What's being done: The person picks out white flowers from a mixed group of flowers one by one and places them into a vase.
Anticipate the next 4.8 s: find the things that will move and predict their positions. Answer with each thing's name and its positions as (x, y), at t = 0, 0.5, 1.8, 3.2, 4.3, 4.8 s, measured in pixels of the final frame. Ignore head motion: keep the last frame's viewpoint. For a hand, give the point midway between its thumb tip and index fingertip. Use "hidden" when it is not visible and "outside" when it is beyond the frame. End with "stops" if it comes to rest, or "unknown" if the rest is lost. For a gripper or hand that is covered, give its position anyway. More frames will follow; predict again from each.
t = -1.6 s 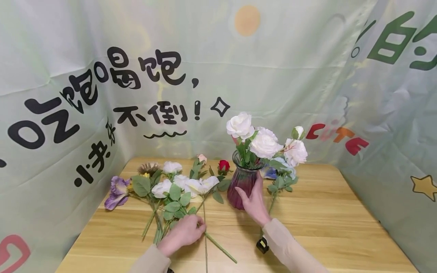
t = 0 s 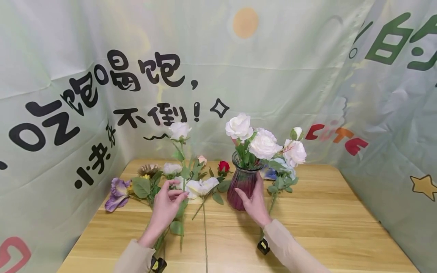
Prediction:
white rose with thick leafy stem: (184, 171) (185, 158) (202, 111) (222, 121) (230, 134) (228, 137)
left hand: (187, 190) (190, 176) (214, 131) (234, 141) (233, 150) (236, 148)

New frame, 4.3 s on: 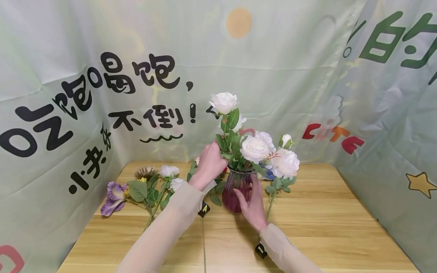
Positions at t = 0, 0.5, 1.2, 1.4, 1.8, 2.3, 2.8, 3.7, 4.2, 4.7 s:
white rose with thick leafy stem: (227, 135) (225, 138) (232, 143) (234, 143) (231, 143) (229, 139) (227, 142) stops
white iris with thin stem: (210, 187) (210, 187) (210, 187) (210, 187) (210, 187) (210, 187) (210, 187) (210, 187) (210, 187) (195, 205)
left hand: (230, 151) (232, 149) (228, 148) (231, 150) (231, 148) (230, 145) (227, 154) (200, 202) (210, 219) (211, 222)
right hand: (247, 181) (247, 182) (247, 182) (247, 182) (247, 182) (247, 182) (248, 183) (237, 210) (229, 222) (227, 227)

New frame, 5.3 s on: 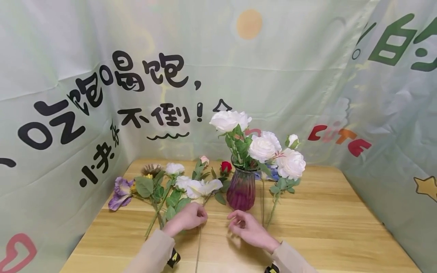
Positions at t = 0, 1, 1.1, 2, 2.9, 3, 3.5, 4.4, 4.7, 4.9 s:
white iris with thin stem: (203, 199) (193, 186) (192, 183) (184, 147) (210, 109) (212, 109) (223, 124) (231, 148) stops
left hand: (210, 221) (198, 200) (197, 198) (192, 162) (219, 127) (222, 125) (232, 134) (238, 151) (237, 155) (236, 157)
right hand: (232, 226) (256, 190) (255, 189) (246, 185) stops

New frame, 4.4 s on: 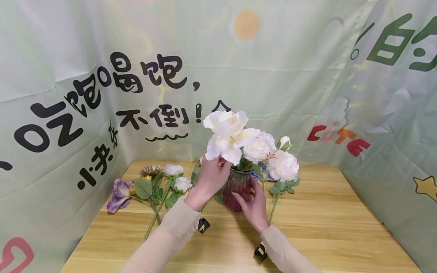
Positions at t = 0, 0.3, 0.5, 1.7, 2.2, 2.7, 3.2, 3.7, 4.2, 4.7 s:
white iris with thin stem: (230, 149) (233, 151) (232, 151) (249, 162) (253, 168) (251, 164) (261, 162) stops
left hand: (237, 152) (236, 156) (235, 158) (244, 164) (249, 170) (239, 173) (222, 183) (191, 191) (172, 199) (172, 219)
right hand: (245, 185) (246, 185) (246, 185) (243, 187) (244, 191) (244, 189) (245, 187) (245, 187) (245, 187) (254, 198)

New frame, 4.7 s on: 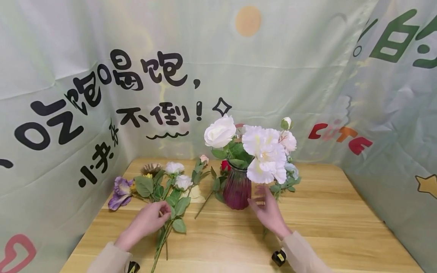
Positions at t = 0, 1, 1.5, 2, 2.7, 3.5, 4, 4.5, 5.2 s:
white rose with slender leafy stem: (175, 205) (175, 206) (174, 205) (173, 204) (167, 187) (158, 162) (156, 158) (151, 145) (174, 130)
left hand: (172, 217) (175, 229) (175, 226) (174, 229) (166, 207) (167, 181) (169, 173) (177, 159) (205, 140)
right hand: (254, 196) (208, 229) (208, 231) (209, 234) (224, 220) (253, 188) (248, 186) (242, 190) (239, 197)

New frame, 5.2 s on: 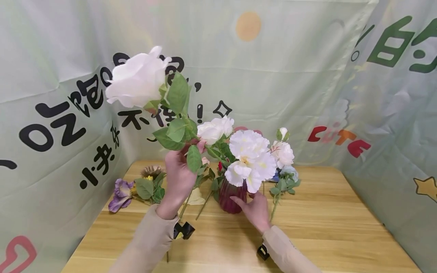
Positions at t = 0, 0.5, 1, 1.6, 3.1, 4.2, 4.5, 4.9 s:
white rose with slender leafy stem: (178, 130) (207, 137) (219, 145) (212, 140) (227, 151) (215, 129) (222, 141) (224, 150)
left hand: (206, 142) (223, 148) (230, 154) (227, 150) (230, 163) (228, 145) (230, 159) (232, 163)

